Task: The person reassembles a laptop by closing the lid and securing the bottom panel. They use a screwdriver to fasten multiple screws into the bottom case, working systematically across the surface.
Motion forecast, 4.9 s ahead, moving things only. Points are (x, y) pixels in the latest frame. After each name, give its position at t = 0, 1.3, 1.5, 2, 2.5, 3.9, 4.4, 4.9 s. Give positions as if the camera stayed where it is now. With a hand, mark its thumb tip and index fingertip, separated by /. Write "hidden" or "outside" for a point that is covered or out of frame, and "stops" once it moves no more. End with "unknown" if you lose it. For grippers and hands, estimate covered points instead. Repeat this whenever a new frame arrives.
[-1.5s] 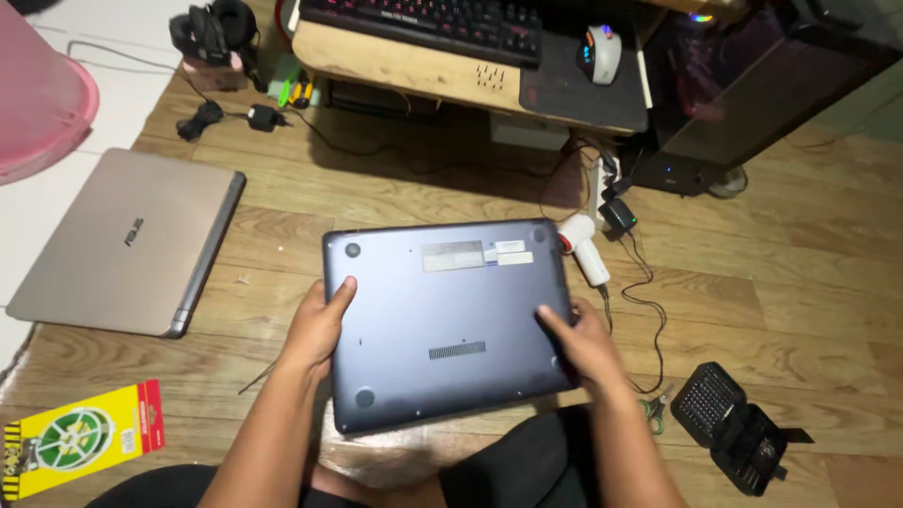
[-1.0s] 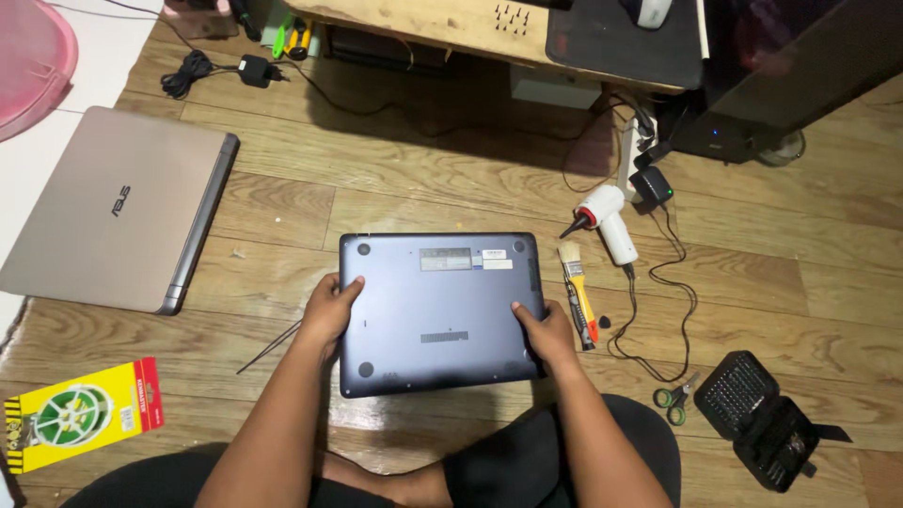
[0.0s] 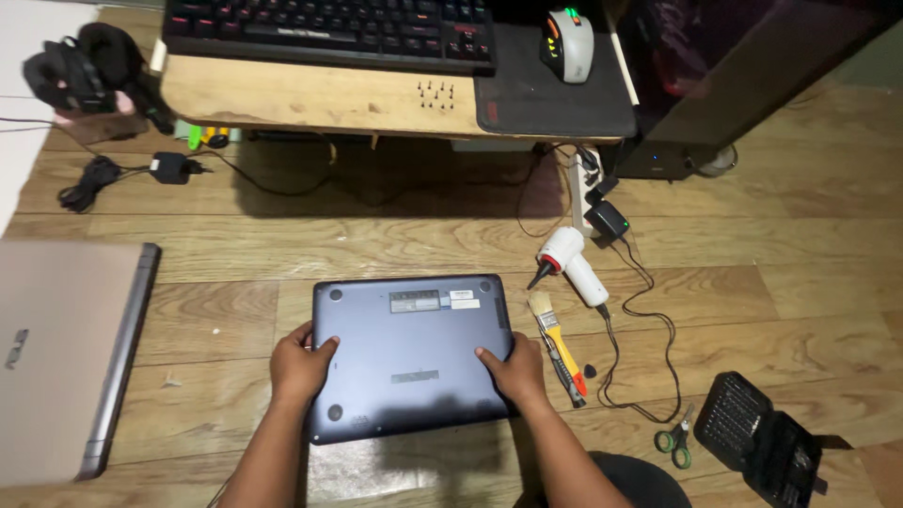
gray precision screwdriver: (563, 371) (567, 342) (580, 334) (520, 177) (489, 140) (470, 309) (465, 426) (469, 430)
small black screw: (451, 106) (451, 106) (451, 106) (451, 106) (451, 106) hidden (423, 388) (427, 397)
left hand: (336, 342)/(314, 325) (375, 361)/(357, 340) (381, 372)/(374, 355) (400, 361)/(396, 345) (371, 344)/(372, 331) (385, 353)/(390, 337) (416, 386)/(433, 378) (416, 384)/(428, 387)
right hand: (478, 352)/(508, 338) (571, 356)/(576, 352) (576, 344)/(584, 337) (517, 191)/(524, 172) (492, 159)/(497, 137) (479, 323)/(478, 298) (489, 436)/(477, 414) (486, 447)/(477, 419)

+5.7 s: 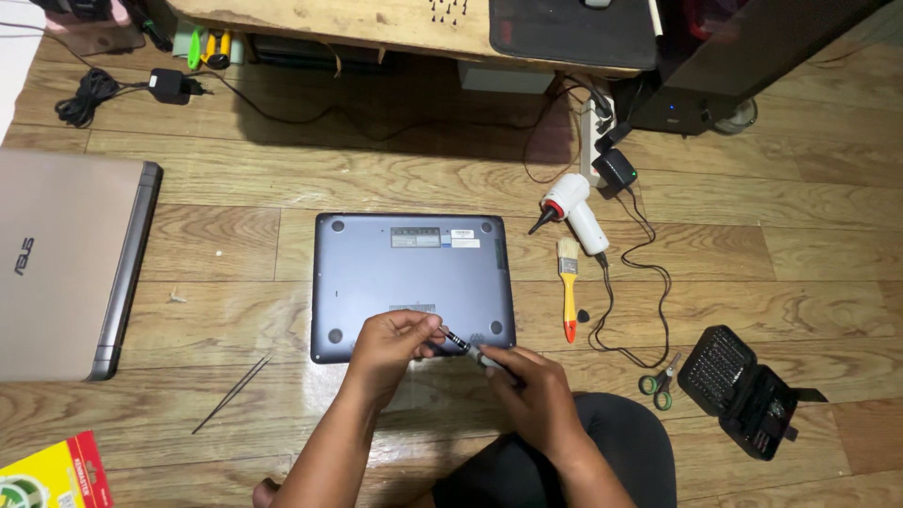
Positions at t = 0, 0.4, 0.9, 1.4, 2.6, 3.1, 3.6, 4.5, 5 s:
gray precision screwdriver: (483, 357) (485, 353) (533, 335) (533, 338) (525, 338) (522, 336) (514, 344) (527, 341) (526, 341)
left hand: (434, 320)/(440, 326) (436, 324)/(447, 319) (449, 397)/(451, 345) (454, 400)/(454, 349) stops
right hand: (494, 373)/(486, 349) (494, 372)/(494, 354) (545, 348)/(543, 340) (546, 342)/(543, 339) (543, 346)/(539, 346) (543, 348)/(526, 327) (545, 362)/(507, 336) (551, 345)/(521, 319) (539, 348)/(517, 318)

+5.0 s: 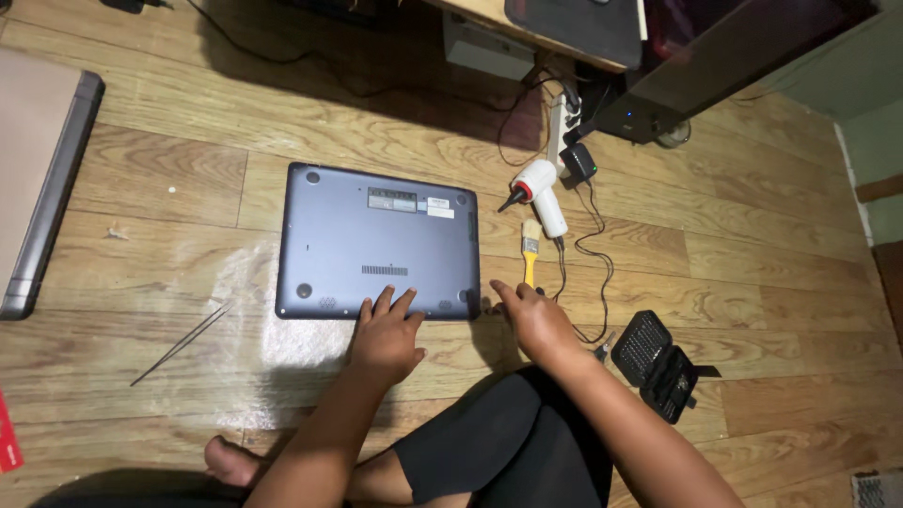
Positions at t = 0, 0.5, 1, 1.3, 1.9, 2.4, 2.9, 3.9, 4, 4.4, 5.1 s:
gray precision screwdriver: (497, 305) (496, 305) (495, 305) (493, 298) (493, 301) (498, 296) (493, 295) (565, 39) (549, 16) (522, 9) (466, 302)
left hand: (424, 355)/(420, 314) (424, 355)/(421, 314) (423, 353)/(419, 314) (422, 351)/(418, 313) (421, 349)/(418, 311) (424, 347)/(419, 310) (418, 343)/(414, 305) (419, 276)/(391, 230) (420, 274)/(386, 223) (417, 270)/(384, 218) (410, 254)/(427, 254)
right hand: (508, 312)/(490, 282) (508, 311)/(492, 283) (509, 312)/(493, 294) (504, 315)/(487, 293) (502, 309)/(488, 296) (500, 300)/(496, 294) (498, 305)/(492, 299) (578, 70)/(580, 49) (562, 46)/(567, 24) (539, 34)/(541, 14) (489, 311)/(470, 304)

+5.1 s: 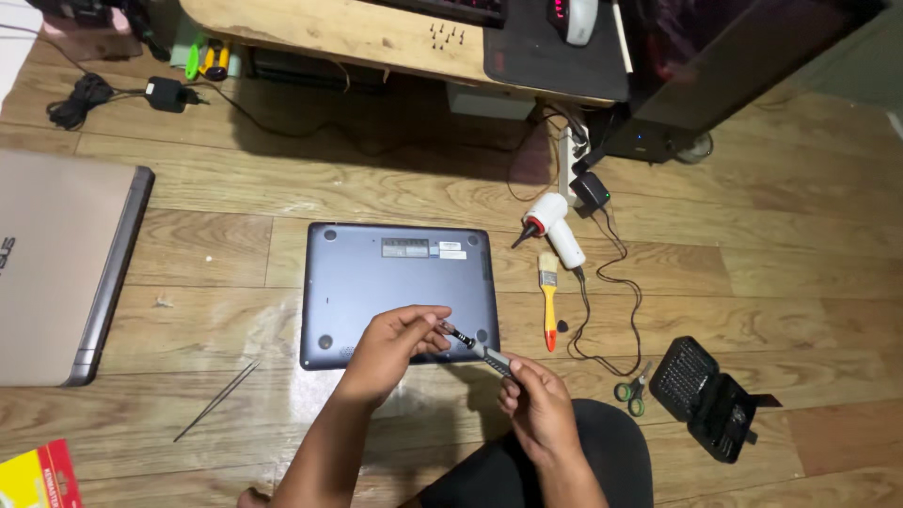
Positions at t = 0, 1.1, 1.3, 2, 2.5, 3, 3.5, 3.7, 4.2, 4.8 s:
gray precision screwdriver: (490, 357) (493, 360) (496, 365) (500, 369) (475, 346) (468, 341) (463, 343) (457, 339) stops
left hand: (429, 316)/(448, 314) (427, 322)/(439, 330) (430, 326)/(439, 332) (437, 339)/(443, 342) (431, 378)/(454, 334) (431, 394)/(453, 343) (431, 394)/(452, 346) (434, 394)/(450, 349) (439, 395)/(444, 347) (440, 395)/(444, 336)
right hand: (515, 364)/(496, 357) (513, 370)/(504, 359) (514, 377)/(514, 360) (509, 384)/(515, 366) (489, 363)/(488, 345) (480, 353)/(474, 336) (473, 347)/(474, 339) (474, 349)/(460, 334) (464, 353)/(452, 340) (462, 357)/(451, 336)

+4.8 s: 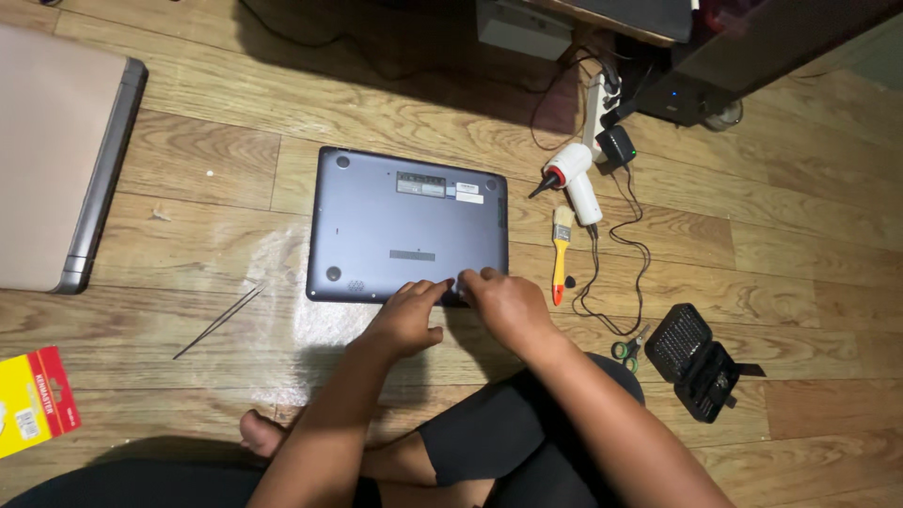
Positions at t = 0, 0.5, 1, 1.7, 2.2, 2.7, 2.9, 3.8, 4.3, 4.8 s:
gray precision screwdriver: (460, 286) (470, 286) (458, 287) (459, 288) (460, 287) (477, 287) (522, 201) outside (474, 263) (465, 286)
small black screw: hidden hidden hidden hidden hidden hidden hidden outside (423, 229) (406, 257)
left hand: (439, 336)/(448, 277) (438, 332)/(448, 274) (439, 331)/(447, 275) (437, 333)/(446, 275) (435, 328)/(446, 272) (430, 309)/(434, 257) (415, 257)/(401, 218) (395, 239)/(376, 219) (405, 225)/(422, 228) (395, 243)/(415, 244)
right hand: (468, 299)/(458, 277) (477, 297)/(470, 282) (472, 300)/(465, 279) (471, 299)/(463, 286) (475, 297)/(460, 286) (486, 288)/(488, 283) (546, 196)/(536, 194) (557, 22)/outside (508, 275)/(492, 263) (497, 290)/(476, 284)

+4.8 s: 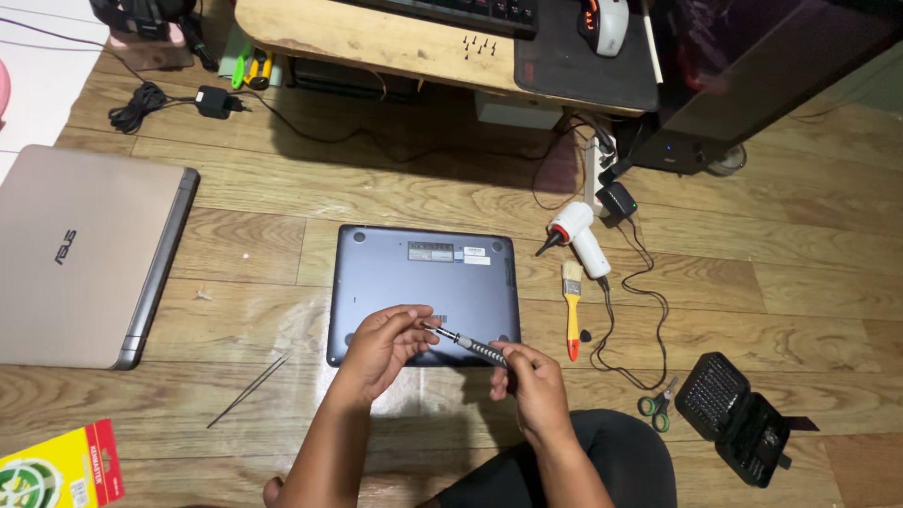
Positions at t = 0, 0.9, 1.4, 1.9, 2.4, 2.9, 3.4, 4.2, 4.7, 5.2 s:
gray precision screwdriver: (478, 349) (475, 341) (472, 340) (472, 340) (475, 343) (474, 339) (428, 340) (397, 330) (390, 326) (393, 338)
left hand: (411, 312)/(430, 311) (416, 318)/(425, 313) (415, 316)/(421, 308) (411, 313)/(420, 308) (411, 314)/(417, 311) (416, 318)/(424, 299) (380, 341)/(402, 315) (377, 344)/(399, 331) (396, 343)/(396, 330) (397, 348)/(406, 329)
right hand: (509, 351)/(491, 346) (506, 346)/(490, 341) (504, 346)/(489, 339) (504, 346)/(489, 339) (494, 355)/(486, 340) (496, 351)/(486, 338) (436, 344)/(439, 331) (400, 334)/(409, 327) (396, 338)/(396, 315) (408, 345)/(397, 333)

